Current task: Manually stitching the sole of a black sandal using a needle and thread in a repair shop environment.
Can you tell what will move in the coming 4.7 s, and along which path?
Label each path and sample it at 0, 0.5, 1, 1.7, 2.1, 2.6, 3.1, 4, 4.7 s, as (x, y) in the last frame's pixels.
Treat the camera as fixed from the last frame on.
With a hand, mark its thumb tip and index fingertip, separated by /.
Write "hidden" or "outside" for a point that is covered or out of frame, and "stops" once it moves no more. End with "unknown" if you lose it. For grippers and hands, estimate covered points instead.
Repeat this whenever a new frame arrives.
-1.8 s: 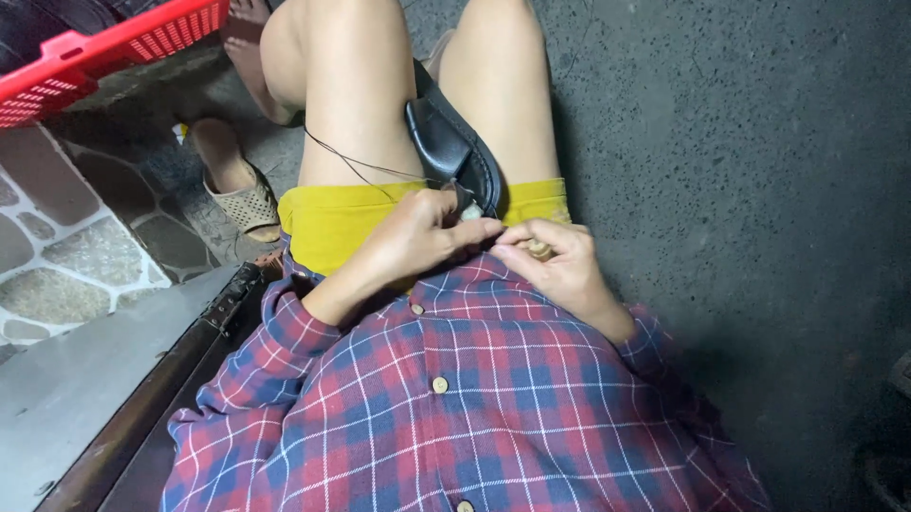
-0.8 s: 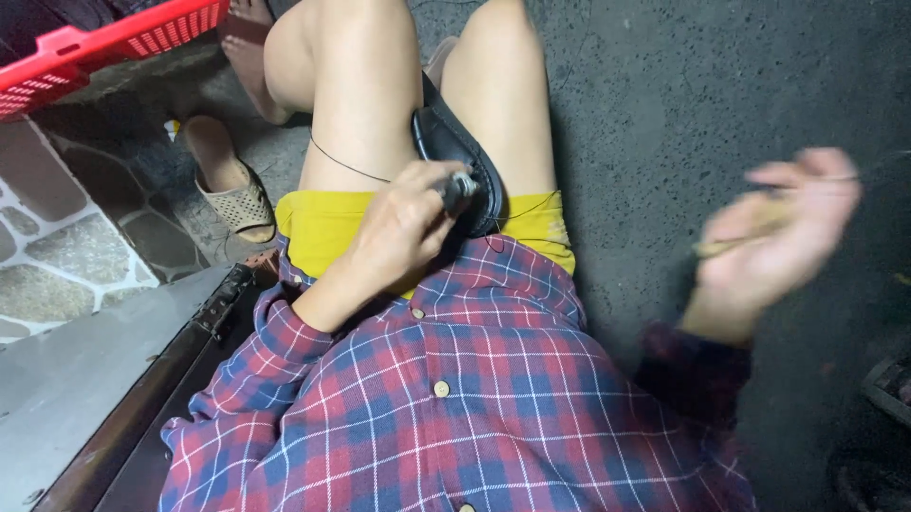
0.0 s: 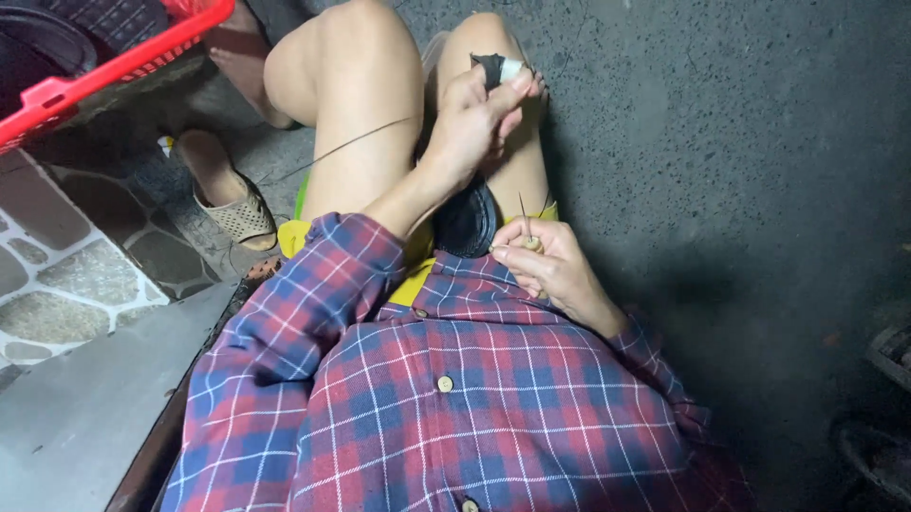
black sandal: (463, 210) (463, 210) (463, 210) (447, 167) (443, 157) (445, 155) (448, 177) (453, 178) (450, 188)
wooden-handled stitching awl: (531, 239) (554, 243) hidden hidden hidden hidden (480, 239) (483, 247) (548, 264)
black thread: (356, 139) (352, 147) (348, 168) (347, 174) (347, 174) (347, 174) (337, 201) (347, 214) (367, 232)
left hand: (528, 74)/(533, 91) (505, 256)/(502, 256) (272, 149)/(237, 132) (483, 255)/(482, 206) (486, 248)/(475, 209) (486, 245)/(486, 193) (442, 264)/(433, 265) (463, 261)/(461, 224) (452, 268)/(446, 263)
right hand: (496, 251)/(497, 258) (519, 256)/(513, 244) (537, 253)/(503, 228) (543, 256)/(502, 226) (532, 243)/(498, 226) (512, 235)/(494, 224) (510, 254)/(493, 242) (523, 261)/(496, 248) (511, 267)/(513, 256)

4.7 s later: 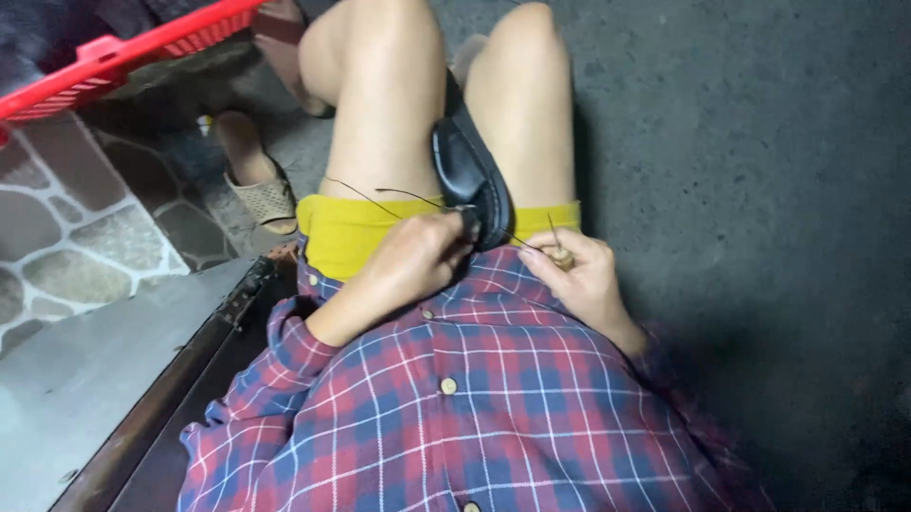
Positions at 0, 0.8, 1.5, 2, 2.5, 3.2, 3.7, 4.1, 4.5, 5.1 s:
black sandal: (467, 165) (464, 164) (464, 162) (472, 133) (472, 133) (472, 133) (464, 128) (457, 123) (450, 116) (447, 173)
wooden-handled stitching awl: (559, 253) (549, 243) (540, 233) (540, 214) (553, 225) hidden hidden hidden hidden hidden
black thread: (382, 203) (374, 195) (420, 189) (489, 195) (502, 222) (364, 148) stops
left hand: (462, 251)/(457, 246) (470, 228)/(466, 235) (451, 250)/(446, 247) (519, 76)/(521, 96) (507, 123)/(509, 142) (480, 204)/(481, 145) (489, 247)/(492, 180) (495, 242)/(497, 180) (495, 235)/(494, 175) (489, 249)/(480, 209)
right hand: (521, 254)/(525, 243) (519, 253)/(500, 248) (515, 242)/(511, 237) (505, 231)/(500, 231) (516, 241)/(511, 235) (546, 224)/(508, 201) (547, 223)/(509, 206) (543, 231)/(509, 212) (528, 220)/(499, 208) (519, 245)/(497, 230)

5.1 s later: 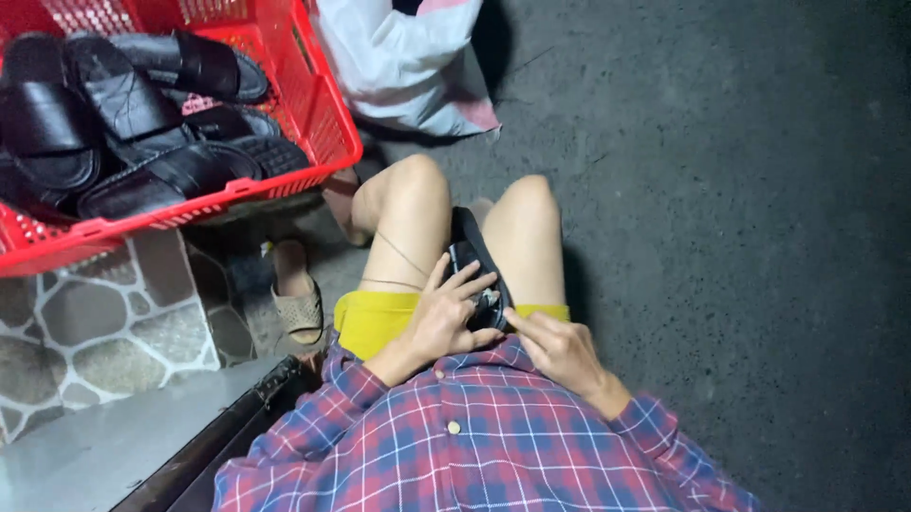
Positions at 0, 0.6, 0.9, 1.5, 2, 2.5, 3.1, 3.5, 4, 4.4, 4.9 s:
black sandal: (473, 263) (489, 237) (486, 234) (497, 230) (494, 233) (495, 233) (490, 233) (486, 229) (485, 223) (488, 234) (479, 230)
wooden-handled stitching awl: hidden hidden hidden hidden (502, 300) (547, 339) (540, 330) (525, 335) (523, 321) (521, 311) (519, 299)
black thread: (401, 256) (414, 246) (410, 254) (401, 272) (399, 277) (393, 278) (397, 277) (417, 259) (414, 265) (454, 282) (419, 273)
left hand: (497, 335)/(491, 302) (491, 305)/(473, 295) (465, 316)/(463, 314) (495, 309)/(492, 306) (484, 312)/(486, 287) (467, 294)/(463, 275) (470, 301)/(463, 297) (465, 315)/(459, 314) (482, 320)/(470, 317) (445, 269)/(439, 270) (314, 239)/(312, 218)
right hand: (522, 332)/(505, 318) (518, 314)/(505, 299) (518, 319)/(503, 301) (522, 318)/(509, 305) (531, 322)/(509, 302) (547, 345)/(531, 327) (542, 330)/(533, 327) (510, 330)/(503, 337) (715, 411)/(681, 408) (675, 312)/(657, 306) (493, 307)/(508, 288)

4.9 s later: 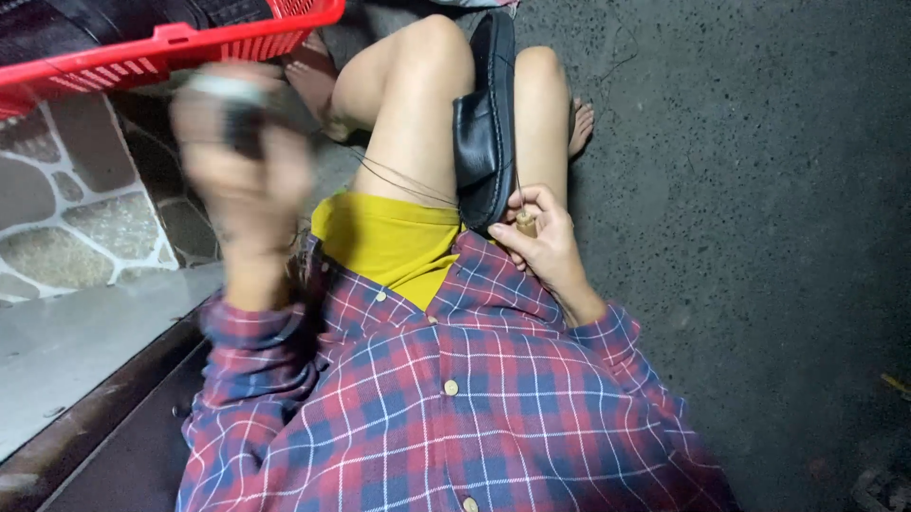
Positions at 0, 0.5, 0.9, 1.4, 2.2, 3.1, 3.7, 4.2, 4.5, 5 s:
black sandal: (485, 128) (484, 123) (487, 121) (491, 125) (496, 128) (490, 110) stops
wooden-handled stitching awl: (524, 220) (535, 211) (539, 211) (545, 227) (567, 229) hidden hidden hidden hidden (529, 211)
black thread: (406, 182) (387, 167) (386, 166) (389, 170) (383, 185) (378, 190) stops
left hand: (264, 115)/(258, 82) (482, 236)/(464, 196) (462, 222)/(444, 221) (466, 232)/(456, 233) (474, 234)/(467, 225) (502, 229)/(514, 182) stops
right hand: (492, 228)/(511, 206) (503, 218)/(514, 195) (508, 218)/(520, 196) (519, 230)/(527, 213) (535, 231)/(536, 227) (563, 236)/(533, 210) (563, 229)/(530, 205) (564, 224)/(531, 211) (566, 223)/(530, 208) (554, 216)/(529, 209)

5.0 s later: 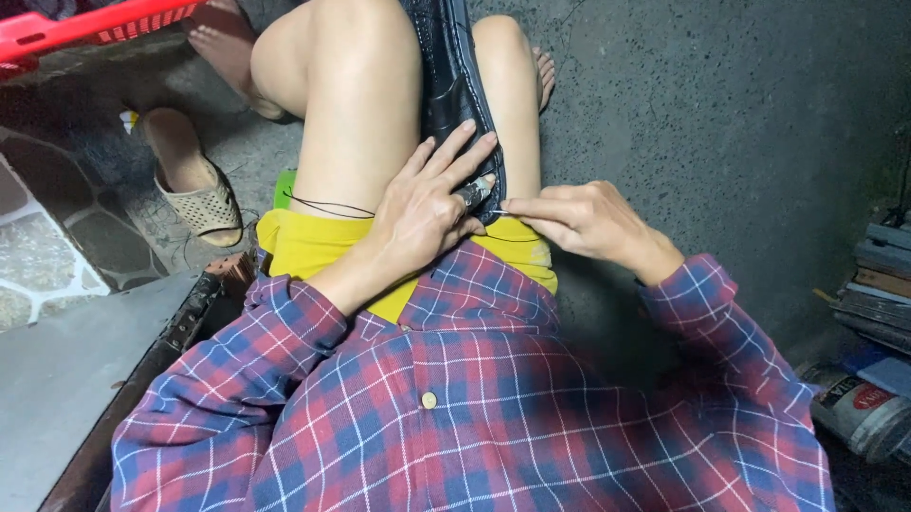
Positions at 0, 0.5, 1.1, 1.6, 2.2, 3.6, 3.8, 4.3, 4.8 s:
black sandal: (457, 102) (459, 103) (465, 105) (460, 105) (467, 124) (460, 110) stops
wooden-handled stitching awl: (504, 212) (502, 213) (632, 297) (631, 255) (631, 211) hidden hidden hidden hidden
black thread: (333, 206) (332, 207) (564, 254) (459, 233) (347, 210) (347, 155) stops
left hand: (478, 232)/(488, 184) (481, 233)/(493, 182) (488, 233)/(498, 180) (489, 234)/(495, 189) (502, 252)/(505, 240) (479, 233)/(490, 171) stops
right hand: (531, 216)/(504, 209) (509, 220)/(495, 207) (633, 306)/(638, 289) unknown

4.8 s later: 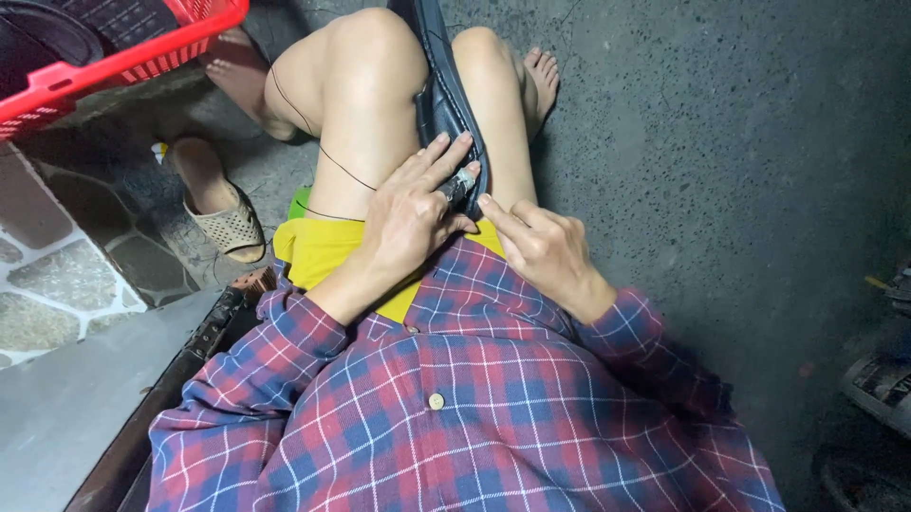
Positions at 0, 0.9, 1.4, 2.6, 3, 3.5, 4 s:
black sandal: (448, 111) (452, 129) (449, 128) (453, 138) stops
wooden-handled stitching awl: hidden (476, 219) hidden (541, 255) (531, 256) (546, 229) (562, 218)
black thread: (339, 165) (335, 206) (338, 222) (367, 195) (364, 196) stops
left hand: (475, 230)/(477, 165) (427, 268)/(427, 261) (446, 242)/(440, 233) (456, 263)/(451, 250) (459, 267)/(459, 243) (450, 251)/(440, 248) (434, 245)/(425, 245)
right hand: (501, 221)/(479, 204) (504, 241)/(485, 228) (502, 246)/(482, 230) (504, 256)/(511, 250) (493, 257)/(503, 261) (519, 222)/(524, 234) (528, 207)/(530, 199)

